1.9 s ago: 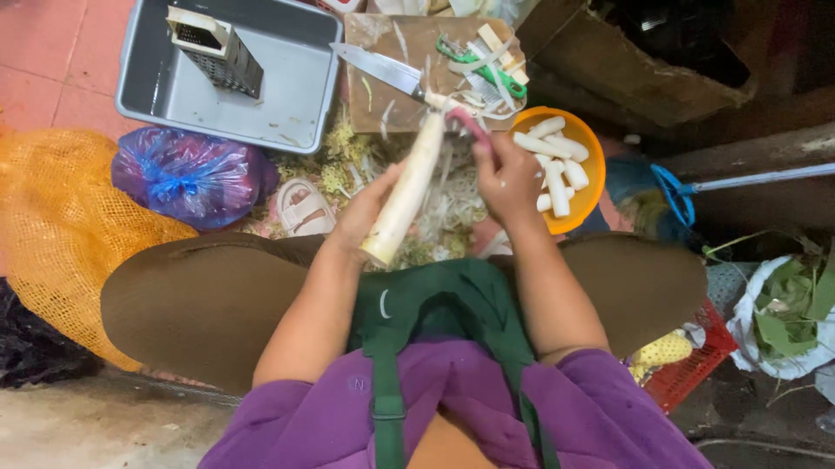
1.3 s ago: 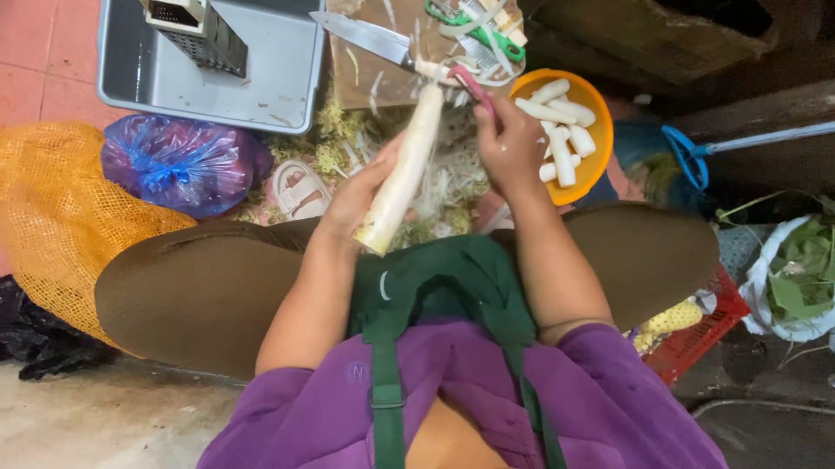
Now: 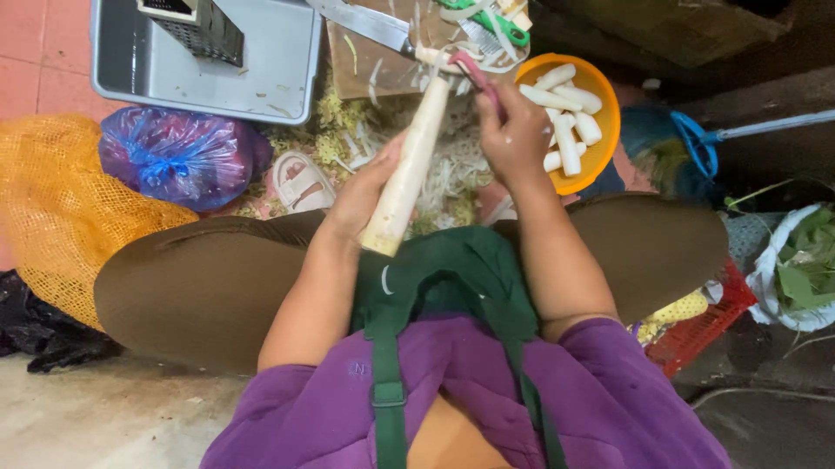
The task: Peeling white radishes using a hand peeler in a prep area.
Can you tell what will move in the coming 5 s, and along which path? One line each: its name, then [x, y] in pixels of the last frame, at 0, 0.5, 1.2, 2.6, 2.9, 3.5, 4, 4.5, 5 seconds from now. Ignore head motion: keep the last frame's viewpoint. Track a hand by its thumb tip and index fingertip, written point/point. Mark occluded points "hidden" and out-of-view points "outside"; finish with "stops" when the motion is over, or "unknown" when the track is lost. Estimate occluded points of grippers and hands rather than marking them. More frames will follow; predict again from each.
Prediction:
long white radish: [408, 165] [398, 168] [404, 168] [402, 173] [404, 173] [395, 163] [425, 158] [425, 155] [389, 154]
pink hand peeler: [481, 82] [452, 109] [471, 86] [474, 90] [436, 138] [453, 110] [487, 106] [492, 117] [411, 258]
left hand: [392, 148]/[415, 127] [382, 145]/[411, 131] [389, 153]/[412, 126] [384, 148]/[408, 127] [384, 149]/[406, 124] [379, 138]/[412, 148] [436, 179]/[429, 126] [433, 174]/[432, 127] [382, 138]/[395, 113]
right hand: [476, 104]/[482, 105] [457, 123]/[462, 121] [475, 108]/[480, 107] [474, 115]/[478, 114] [445, 156]/[450, 152] [453, 132]/[460, 129] [453, 130]/[450, 112] [446, 145]/[453, 124] [402, 226]/[403, 194]

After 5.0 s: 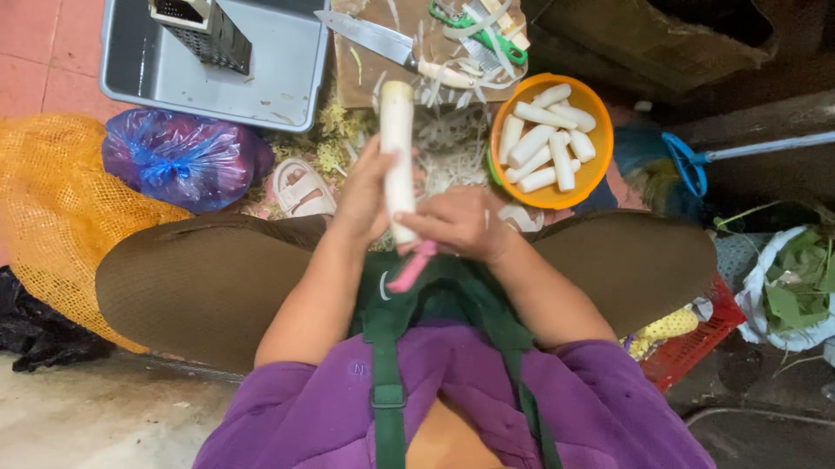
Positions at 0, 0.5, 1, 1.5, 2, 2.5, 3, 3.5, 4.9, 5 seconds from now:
long white radish: [398, 163] [411, 165] [410, 161] [409, 160] [410, 172] [409, 169] [407, 164] [412, 175] stops
pink hand peeler: [416, 264] [457, 133] [457, 127] [462, 122] [469, 115] [466, 125] [435, 160] [453, 119] [469, 106] [445, 124]
left hand: [392, 148]/[405, 125] [416, 198]/[415, 128] [405, 198]/[404, 128] [401, 195]/[401, 128] [425, 195]/[419, 140] [417, 199]/[416, 142] [409, 195]/[403, 138] [416, 192]/[411, 142] [414, 194]/[403, 143] [411, 193]/[399, 141]
right hand: [408, 234]/[410, 202] [462, 143]/[464, 141] [465, 142]/[467, 143] [464, 138]/[472, 141] [452, 145]/[454, 127] [470, 141]/[475, 142] [453, 156]/[456, 155] [441, 139]/[434, 122] [461, 129]/[458, 134] [441, 141]/[437, 132]

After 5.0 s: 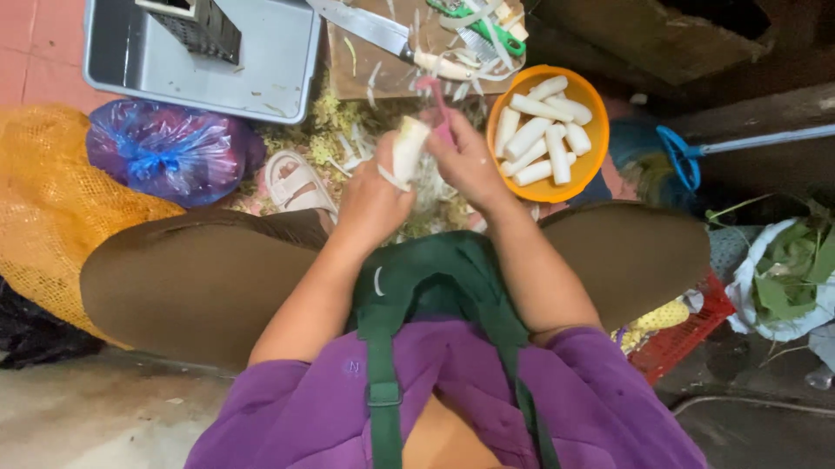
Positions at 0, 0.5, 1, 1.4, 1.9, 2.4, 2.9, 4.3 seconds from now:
long white radish: [404, 163] [395, 171] [398, 176] [395, 172] [402, 167] [404, 161] [417, 176] [477, 120]
pink hand peeler: [440, 112] [412, 178] [423, 160] [410, 166] [426, 153] [429, 148] [464, 111] [596, 134]
left hand: [406, 183]/[393, 130] [409, 191]/[406, 119] [407, 195]/[408, 121] [403, 189]/[400, 109] [403, 185]/[397, 110] [407, 179]/[392, 119] [406, 146]/[422, 145] [404, 111]/[433, 98]
right hand: [436, 129]/[432, 120] [431, 171]/[435, 162] [438, 157]/[444, 158] [436, 158]/[442, 159] [442, 154]/[449, 159] [447, 146]/[452, 152] [440, 140]/[440, 107] [528, 164]/[549, 134]

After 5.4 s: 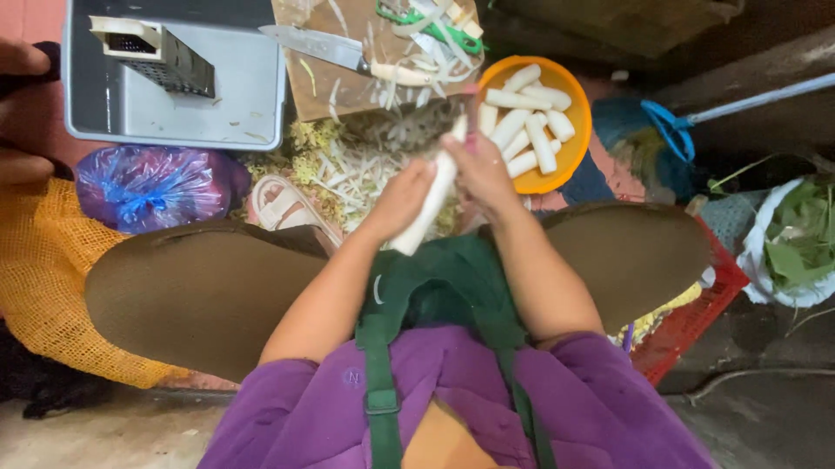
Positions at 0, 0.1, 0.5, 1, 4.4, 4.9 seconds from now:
long white radish: [432, 191] [451, 183] [527, 135] hidden hidden hidden
pink hand peeler: [472, 120] [502, 107] [568, 85] [480, 97] [385, 62] [385, 62]
left hand: [430, 166]/[438, 168] [437, 170]/[439, 175] [434, 173]/[435, 164] [412, 146]/[415, 126] [357, 85]/[351, 53] [356, 83]/[346, 46]
right hand: [445, 142]/[447, 143] [474, 125]/[475, 131] [550, 99]/[569, 97] [458, 115]/[461, 110] [395, 16]/[397, 13] unknown

